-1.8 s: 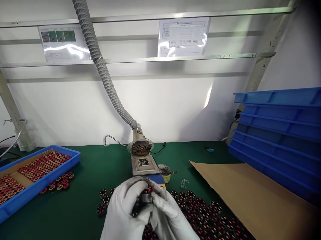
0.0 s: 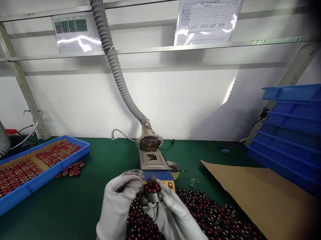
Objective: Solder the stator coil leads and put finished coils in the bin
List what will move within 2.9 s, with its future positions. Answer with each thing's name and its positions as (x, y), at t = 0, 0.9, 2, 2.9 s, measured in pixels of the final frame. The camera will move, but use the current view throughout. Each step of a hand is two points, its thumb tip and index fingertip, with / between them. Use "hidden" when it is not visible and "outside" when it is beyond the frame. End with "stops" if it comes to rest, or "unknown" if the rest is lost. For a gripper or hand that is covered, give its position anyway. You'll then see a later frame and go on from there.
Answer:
stator coil with red windings and metal rim: (152, 191) (151, 197) (154, 193) (161, 194)
left hand: (139, 179)/(141, 180) (146, 186)/(148, 190) (141, 189)/(149, 192) (154, 185)/(151, 178)
right hand: (161, 193)/(153, 179) (160, 192)/(148, 181) (158, 188)/(154, 181) (157, 199)/(169, 203)

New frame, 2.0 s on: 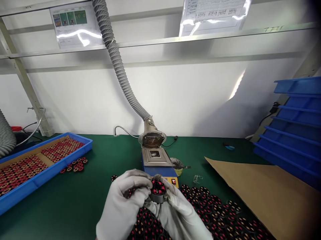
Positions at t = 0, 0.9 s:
stator coil with red windings and metal rim: (158, 190) (165, 191)
left hand: (144, 186)/(152, 189) (157, 182)/(154, 174)
right hand: (161, 185)/(157, 178) (161, 196)/(173, 200)

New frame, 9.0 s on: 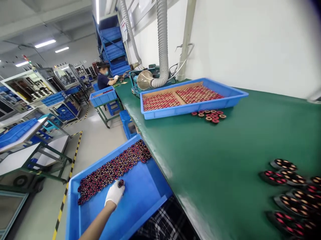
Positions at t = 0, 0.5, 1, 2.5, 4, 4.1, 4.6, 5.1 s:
left hand: (126, 183)/(125, 182) (142, 168)/(139, 162) (270, 217)/(301, 216) unknown

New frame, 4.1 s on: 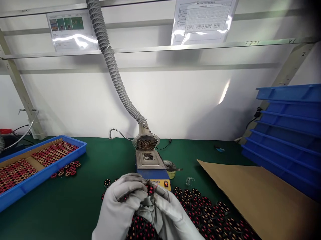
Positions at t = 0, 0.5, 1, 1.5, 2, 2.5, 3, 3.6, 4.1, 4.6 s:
stator coil with red windings and metal rim: (149, 193) (147, 196) (144, 193) (150, 189) (145, 199) (150, 196) (150, 198) (143, 201) (148, 197) (143, 200)
left hand: (140, 188)/(145, 191) (138, 191)/(143, 192) (126, 183)/(130, 180) (132, 185)/(132, 176) (133, 187)/(135, 189) (139, 191)/(143, 191) (137, 195)/(142, 189) (141, 186)/(144, 181) (135, 182)/(133, 179) (133, 180)/(132, 174)
right hand: (152, 198)/(145, 182) (151, 193)/(145, 185) (147, 195)/(144, 182) (160, 185)/(145, 182) (149, 193)/(139, 185) (150, 181)/(144, 181) (158, 199)/(146, 184) (147, 206)/(146, 196) (150, 203)/(154, 197) (146, 210)/(149, 202)

